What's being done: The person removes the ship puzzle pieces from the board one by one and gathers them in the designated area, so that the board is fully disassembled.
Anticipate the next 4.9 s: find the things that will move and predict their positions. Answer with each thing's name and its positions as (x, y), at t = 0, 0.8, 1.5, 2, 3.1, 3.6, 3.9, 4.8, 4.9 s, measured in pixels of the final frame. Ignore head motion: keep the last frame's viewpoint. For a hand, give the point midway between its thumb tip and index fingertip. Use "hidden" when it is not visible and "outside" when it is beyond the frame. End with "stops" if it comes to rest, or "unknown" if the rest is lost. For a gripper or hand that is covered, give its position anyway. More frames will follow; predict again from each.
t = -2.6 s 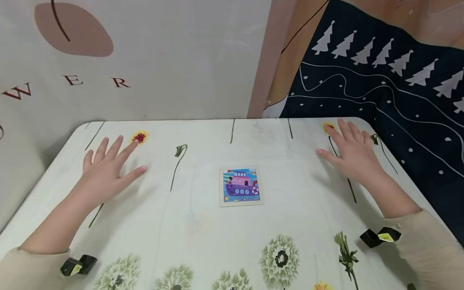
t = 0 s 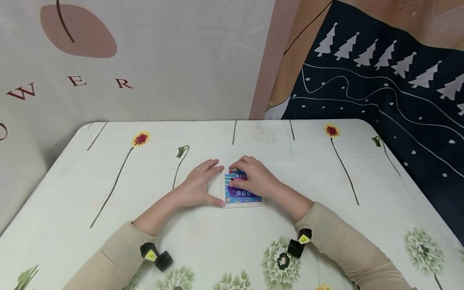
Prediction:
blue striped puzzle piece: (230, 176) (230, 177) (230, 177) (230, 177) (236, 173) (251, 166) (264, 164) (270, 166) (270, 166)
right hand: (222, 177) (222, 179) (222, 177) (222, 176) (229, 169) (244, 162) (258, 160) (264, 164) (264, 164)

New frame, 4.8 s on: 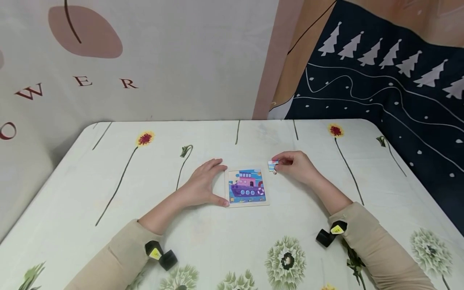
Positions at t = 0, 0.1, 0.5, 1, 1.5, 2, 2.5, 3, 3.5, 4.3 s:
right hand: (267, 164) (267, 164) (267, 165) (267, 164) (257, 167) (241, 174) (233, 177) stops

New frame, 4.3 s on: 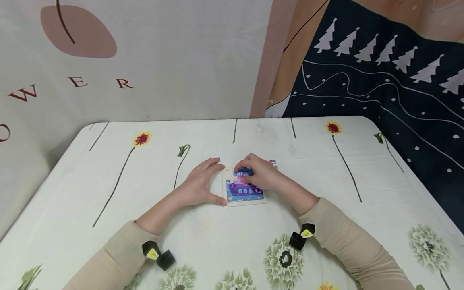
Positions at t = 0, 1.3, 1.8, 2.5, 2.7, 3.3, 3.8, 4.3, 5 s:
puzzle piece with cabin windows: (242, 173) (243, 172) (249, 166) (272, 160) (279, 160) (287, 162) stops
right hand: (231, 176) (235, 170) (243, 163) (267, 157) (273, 156) (281, 160) (280, 161) (280, 162) (270, 156)

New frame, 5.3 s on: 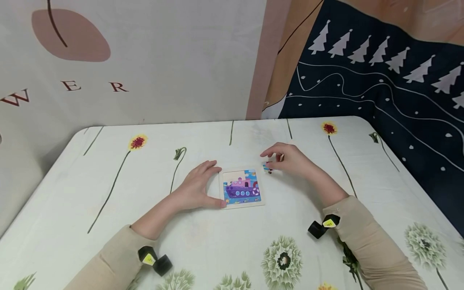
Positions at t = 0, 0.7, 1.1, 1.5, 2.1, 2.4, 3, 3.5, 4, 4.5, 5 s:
blue sky puzzle piece: (251, 175) (250, 175) (251, 176) (251, 175) (251, 175) (251, 175) (250, 174) (250, 173) (255, 169) (269, 161) (284, 159)
right hand: (257, 161) (244, 175) (242, 178) (243, 179) (242, 180) (242, 180) (242, 174) (242, 174) (248, 168) (262, 159) (278, 156)

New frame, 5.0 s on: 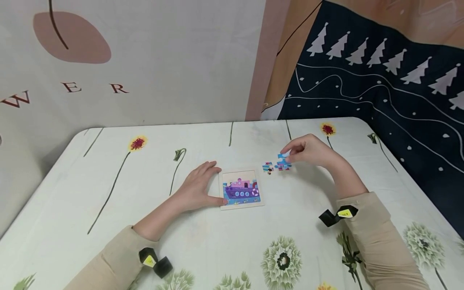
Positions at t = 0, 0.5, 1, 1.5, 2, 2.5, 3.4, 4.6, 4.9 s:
blue sky puzzle piece: (283, 160) (296, 159) (299, 162) stops
right hand: (278, 157) (290, 157) (293, 159) (291, 162) (291, 163) (290, 160) (254, 166) (229, 187) (227, 187)

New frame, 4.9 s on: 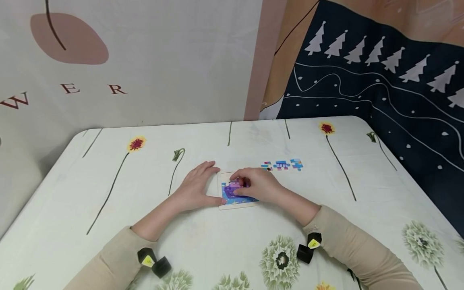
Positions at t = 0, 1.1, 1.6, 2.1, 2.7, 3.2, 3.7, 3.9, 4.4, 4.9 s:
purple ship bow puzzle piece: (228, 189) (228, 189) (228, 188) (232, 185) (249, 178) (264, 173) (270, 177) stops
right hand: (226, 187) (225, 189) (225, 185) (229, 182) (246, 174) (262, 171) (267, 174) (268, 175) stops

